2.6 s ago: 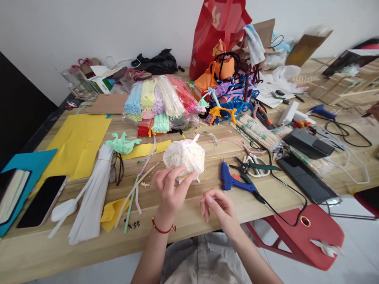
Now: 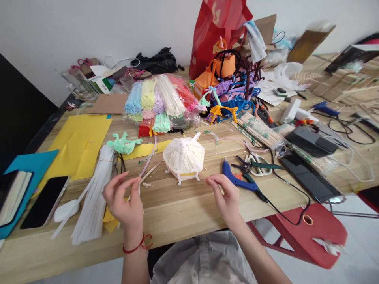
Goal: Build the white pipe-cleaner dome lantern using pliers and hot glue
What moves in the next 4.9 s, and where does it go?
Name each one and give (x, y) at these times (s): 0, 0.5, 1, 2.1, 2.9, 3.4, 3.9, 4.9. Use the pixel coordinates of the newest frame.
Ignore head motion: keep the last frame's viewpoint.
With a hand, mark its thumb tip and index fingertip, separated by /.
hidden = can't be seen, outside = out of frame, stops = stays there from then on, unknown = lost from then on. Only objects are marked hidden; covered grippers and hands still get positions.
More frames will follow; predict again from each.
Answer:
left hand: (139, 179)/(138, 178) (176, 188)/(178, 186) (195, 195)/(200, 195) (188, 189)/(191, 189) (169, 184)/(173, 185) (184, 189)/(192, 184) (180, 193)/(185, 195) (162, 187)/(166, 197)
right hand: (211, 182)/(206, 183) (199, 189)/(197, 189) (197, 193)/(201, 201) (198, 192)/(198, 206) (203, 187)/(201, 211) (192, 184)/(203, 211) (187, 190)/(197, 216) (188, 190)/(183, 198)

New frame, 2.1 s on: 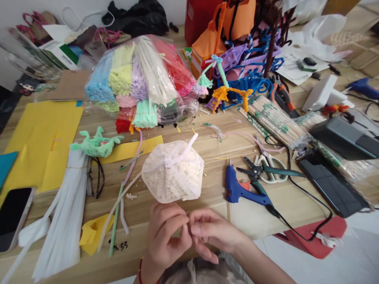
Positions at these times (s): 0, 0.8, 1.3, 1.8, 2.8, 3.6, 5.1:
left hand: (179, 222)/(184, 223) (152, 218)/(158, 220) (172, 234)/(183, 232) (166, 239)/(173, 244) (144, 217)/(151, 227) (170, 221)/(176, 220) (165, 222)/(173, 215)
right hand: (193, 227)/(194, 240) (201, 198)/(198, 232) (185, 222)/(201, 262) (177, 229)/(192, 260) (180, 221)/(175, 225) (184, 211)/(168, 230) (183, 220)/(160, 236)

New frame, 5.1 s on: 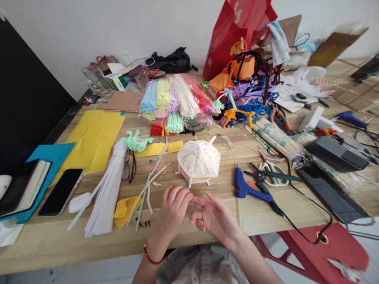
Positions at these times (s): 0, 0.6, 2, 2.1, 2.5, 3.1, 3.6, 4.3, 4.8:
left hand: (187, 199)/(192, 197) (186, 196)/(190, 199) (189, 196)/(195, 191) (188, 195)/(194, 188) (186, 192)/(188, 191) (188, 193)/(190, 198) (178, 186)/(172, 186) (184, 193)/(185, 193) (187, 197)/(179, 190)
right hand: (205, 192)/(187, 204) (194, 203)/(184, 204) (200, 192)/(185, 198) (201, 193)/(182, 193) (200, 200)/(183, 186) (193, 205)/(189, 183) (211, 186)/(207, 201) (194, 190)/(197, 209) (189, 203)/(185, 205)

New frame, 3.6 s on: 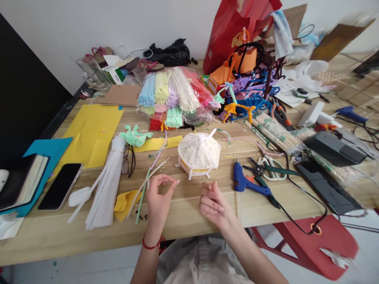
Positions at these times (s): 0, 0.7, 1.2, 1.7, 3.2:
left hand: (178, 180)/(171, 180) (183, 186)/(184, 187) (186, 190)/(178, 184) (193, 201)/(185, 186) (103, 177)/(102, 182)
right hand: (211, 179)/(206, 194) (194, 184)/(196, 202) (189, 197)/(185, 199) (189, 204)/(190, 211) (205, 192)/(207, 199)

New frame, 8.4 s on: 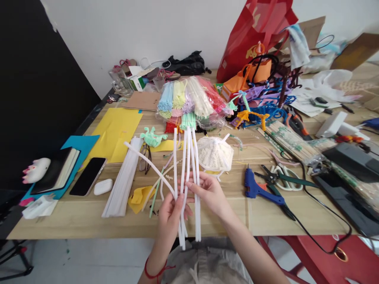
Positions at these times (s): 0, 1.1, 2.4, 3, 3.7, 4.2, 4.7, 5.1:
small bunch of white pipe cleaners: (187, 186) (186, 167) stops
left hand: (186, 194)/(186, 191) (187, 182)/(195, 177) (204, 170)/(200, 172) (199, 160)/(194, 161) (197, 161)/(192, 164) unknown
right hand: (186, 185)/(185, 180) (207, 182)/(214, 203) (220, 174)/(215, 174) (215, 154)/(209, 155) (218, 156)/(210, 155) (214, 161)/(212, 162) (222, 137)/(233, 160) (215, 138)/(242, 176)

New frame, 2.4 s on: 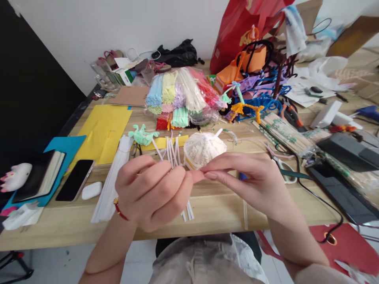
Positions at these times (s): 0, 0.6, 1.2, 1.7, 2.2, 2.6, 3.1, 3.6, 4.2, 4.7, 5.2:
left hand: (192, 172)/(186, 176) (186, 161)/(180, 164) (184, 162)/(177, 167) unknown
right hand: (209, 177)/(203, 177) (201, 156)/(195, 157) (205, 157)/(196, 156) (201, 163)/(199, 164) (209, 136)/(223, 161) (204, 135)/(233, 178) (204, 140)/(250, 196) (197, 153)/(246, 200) (197, 150)/(239, 195) (204, 150)/(255, 210) (204, 143)/(255, 208)

